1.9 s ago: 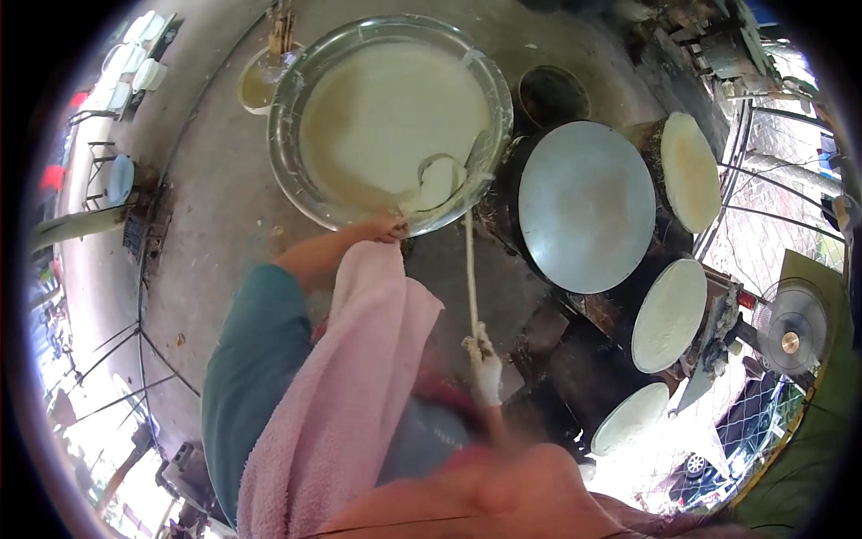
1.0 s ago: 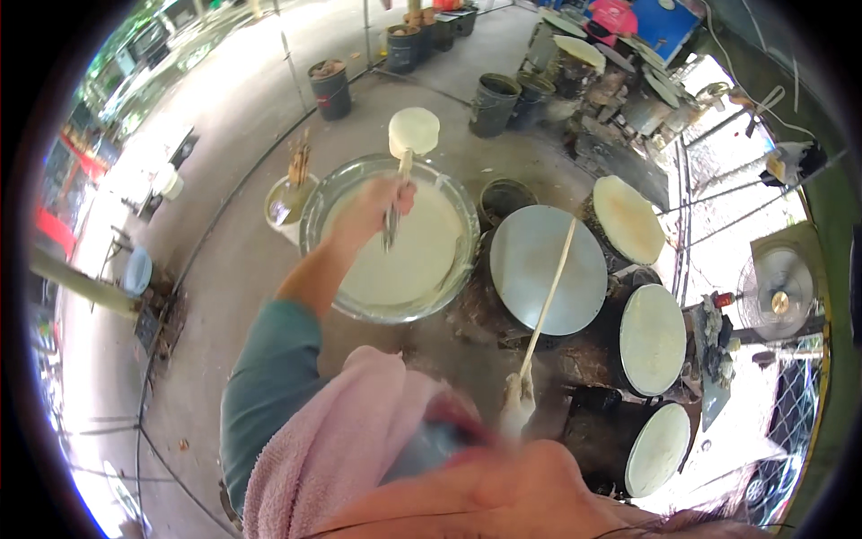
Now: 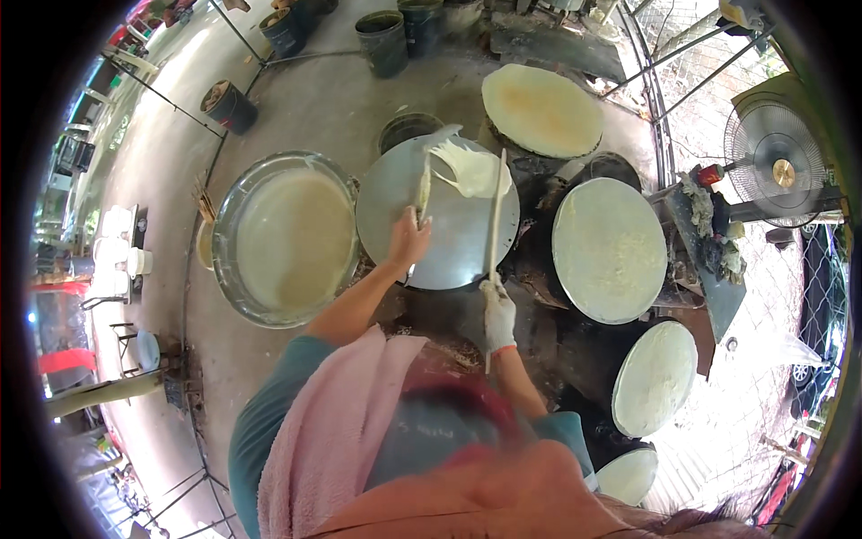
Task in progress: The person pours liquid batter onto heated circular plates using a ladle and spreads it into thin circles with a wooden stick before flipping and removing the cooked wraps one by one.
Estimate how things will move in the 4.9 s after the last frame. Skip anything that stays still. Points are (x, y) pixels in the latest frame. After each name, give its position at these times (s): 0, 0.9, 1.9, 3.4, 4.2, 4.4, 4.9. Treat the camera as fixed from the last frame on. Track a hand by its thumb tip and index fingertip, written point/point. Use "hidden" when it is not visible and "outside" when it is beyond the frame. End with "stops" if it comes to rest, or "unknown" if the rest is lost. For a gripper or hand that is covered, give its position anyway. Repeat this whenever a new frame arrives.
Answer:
metal ladle: (424, 191) (328, 212) (320, 273) (300, 243) (292, 290) (300, 302) (318, 304)
long flat wooden stick: (496, 236) (462, 210) (462, 209) (383, 229) (460, 240) (455, 250) (486, 200)
left hand: (432, 217)/(422, 215) (334, 253)/(330, 248) (339, 300)/(341, 307) (313, 290)/(312, 290) (310, 316)/(312, 325) (323, 328)/(322, 332) (337, 335)/(337, 344)
right hand: (490, 284)/(488, 281) (485, 260)/(483, 258) (504, 229)/(499, 225) (390, 266)/(383, 275) (469, 290)/(466, 293) (490, 296)/(495, 295) (523, 246)/(534, 233)

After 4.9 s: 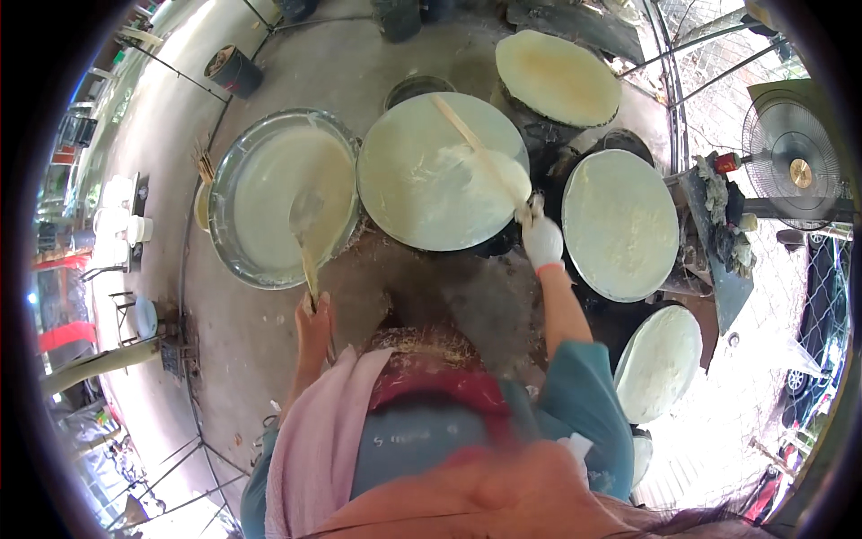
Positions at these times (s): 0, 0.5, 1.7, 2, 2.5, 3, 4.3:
metal ladle: (308, 263) (331, 249) (405, 175) (391, 125) (594, 327) (673, 378) (702, 372)
long flat wooden stick: (490, 162) (520, 221) (426, 204) (412, 215) (619, 430) (660, 409) outside
thin round pale wrap: (660, 364) (660, 364) (660, 364) (660, 364) (660, 364) (661, 369) outside
left hand: (327, 296)/(327, 305) (349, 278)/(349, 289) (405, 180)/(406, 183) (384, 138)/(389, 153) (565, 313)/(568, 337) (660, 366)/(658, 388) (706, 362)/(705, 361)
right hand: (527, 212)/(539, 199) (503, 268)/(505, 259) (429, 259)/(426, 257) (438, 270)/(442, 264) (597, 423)/(594, 419) (646, 402)/(651, 408) outside

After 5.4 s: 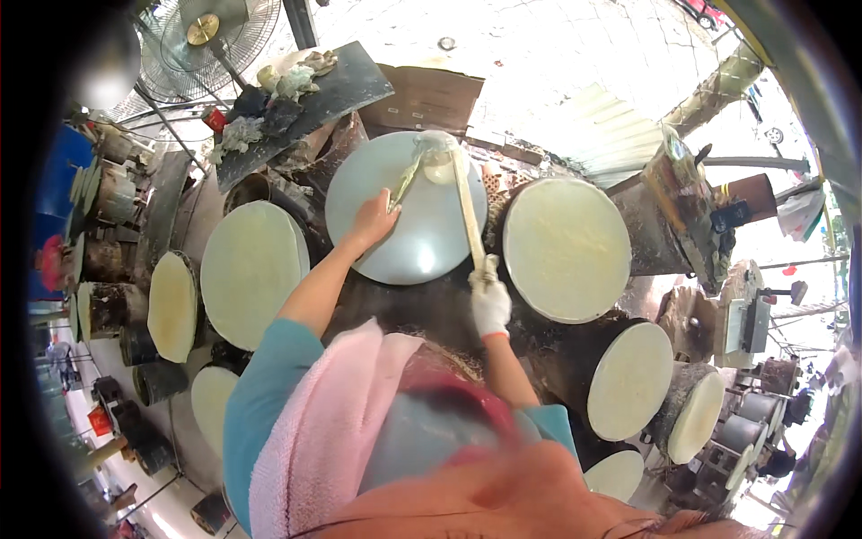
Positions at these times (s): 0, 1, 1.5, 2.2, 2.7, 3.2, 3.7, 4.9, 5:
metal ladle: (405, 182) (295, 227) (307, 247) (303, 269) (321, 237) (355, 303) (280, 297) (311, 300) (309, 303)
long flat wooden stick: (470, 222) (443, 198) (434, 189) (430, 179) (414, 187) (447, 239) (401, 236) (448, 211) (453, 181)
left hand: (403, 205)/(392, 193) (311, 262)/(312, 263) (321, 276)/(319, 280) (319, 297)/(311, 300) (324, 268)/(315, 273) (342, 333)/(337, 331) (290, 329)/(288, 326) (331, 331)/(331, 338) (331, 333)/(332, 340)
right hand: (478, 276)/(489, 262) (466, 243)/(466, 235) (469, 225)/(467, 225) (472, 205)/(468, 204) (472, 202)/(466, 197) (460, 293)/(454, 292) (398, 278)/(398, 283) (481, 267)/(490, 249) (483, 232)/(496, 217)

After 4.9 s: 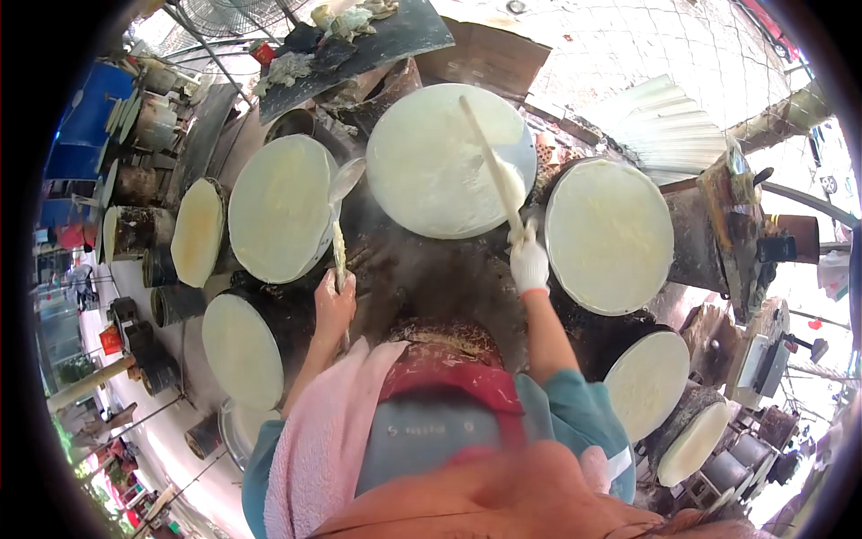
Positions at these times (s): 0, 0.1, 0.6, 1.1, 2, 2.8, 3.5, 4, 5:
metal ladle: (338, 240) (335, 243) (345, 234) (417, 157) (396, 155) (515, 178) (507, 143) (573, 188) (448, 341)
long flat wooden stick: (496, 172) (505, 143) (528, 194) (490, 197) (486, 203) (644, 305) (677, 202) (769, 412) (710, 394)
thin round pale wrap: (610, 237) (610, 237) (610, 237) (610, 237) (610, 237) (610, 237) (630, 241) (712, 398) (695, 446)
left hand: (353, 274)/(352, 281) (353, 276)/(352, 284) (361, 270)/(359, 277) (423, 183)/(419, 190) (376, 182)/(386, 188) (480, 191)/(500, 207) (473, 146)/(490, 162) (545, 189)/(556, 206) (413, 365)/(440, 371)
right hand: (519, 235)/(532, 219) (528, 200)/(544, 188) (511, 242)/(511, 234) (512, 259)/(510, 252) (475, 262)/(475, 257) (625, 354)/(638, 347) (667, 259)/(676, 246) (739, 434)/(747, 428) (693, 423)/(697, 420)

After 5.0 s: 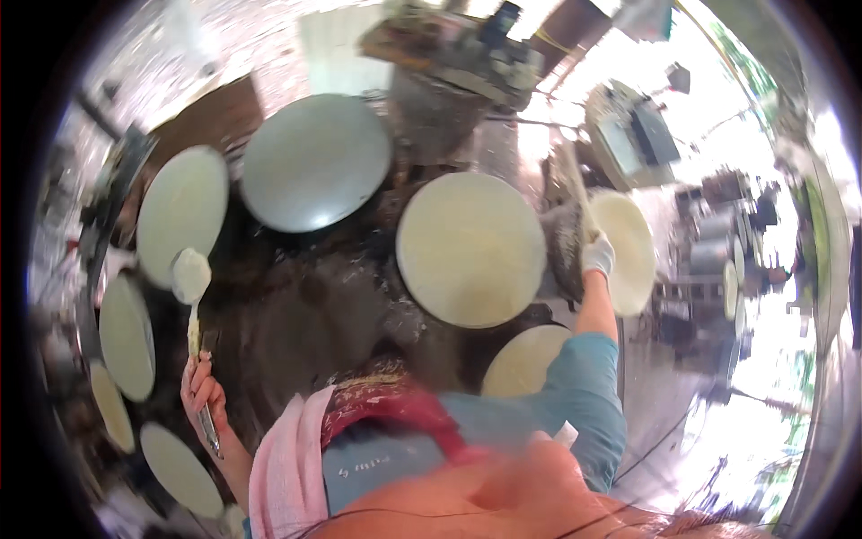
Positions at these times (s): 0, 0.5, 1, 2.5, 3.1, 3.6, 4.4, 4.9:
metal ladle: (194, 329) outside (272, 509) (187, 537) (252, 215) (317, 143) (231, 178) (224, 204)
long flat wooden stick: (582, 199) (224, 350) (247, 440) (236, 365) (411, 226) (388, 177) (353, 164) (330, 159)
left hand: (187, 364)/(201, 355) outside/(255, 533) (284, 511)/(287, 511) outside/(212, 537) (251, 228)/(266, 243) (321, 164)/(315, 166) (234, 200)/(234, 206) (231, 228)/(232, 237)
right hand: (591, 240)/(595, 234) (296, 388)/(288, 368) (277, 441)/(266, 425) (293, 399)/(286, 379) (415, 299)/(426, 283) (380, 222)/(386, 214) (363, 197)/(366, 196) (369, 182)/(369, 183)

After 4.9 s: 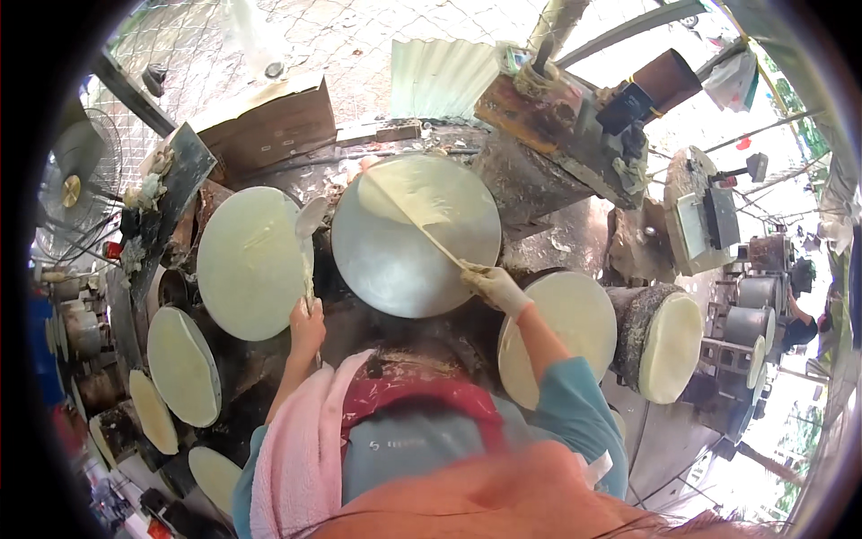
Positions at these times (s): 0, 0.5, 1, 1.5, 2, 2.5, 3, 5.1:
metal ladle: (307, 269) (302, 282) (328, 239) (356, 320) (277, 299) (293, 313) (322, 322) (359, 253)
long flat wooden stick: (428, 234) (457, 227) (431, 213) (463, 282) (405, 265) (445, 261) (451, 277) (450, 289)
left hand: (318, 299)/(317, 306) (315, 307)/(312, 314) (325, 266)/(318, 269) (340, 349)/(334, 343) (281, 330)/(282, 325) (305, 343)/(306, 345) (335, 353)/(335, 360) (346, 264)/(350, 270)
right hand: (471, 272)/(467, 265) (491, 248)/(484, 245) (486, 244)/(480, 236) (464, 330)/(457, 325) (391, 304)/(390, 307) (444, 313)/(440, 320) (464, 317)/(466, 311) (446, 328)/(446, 320)

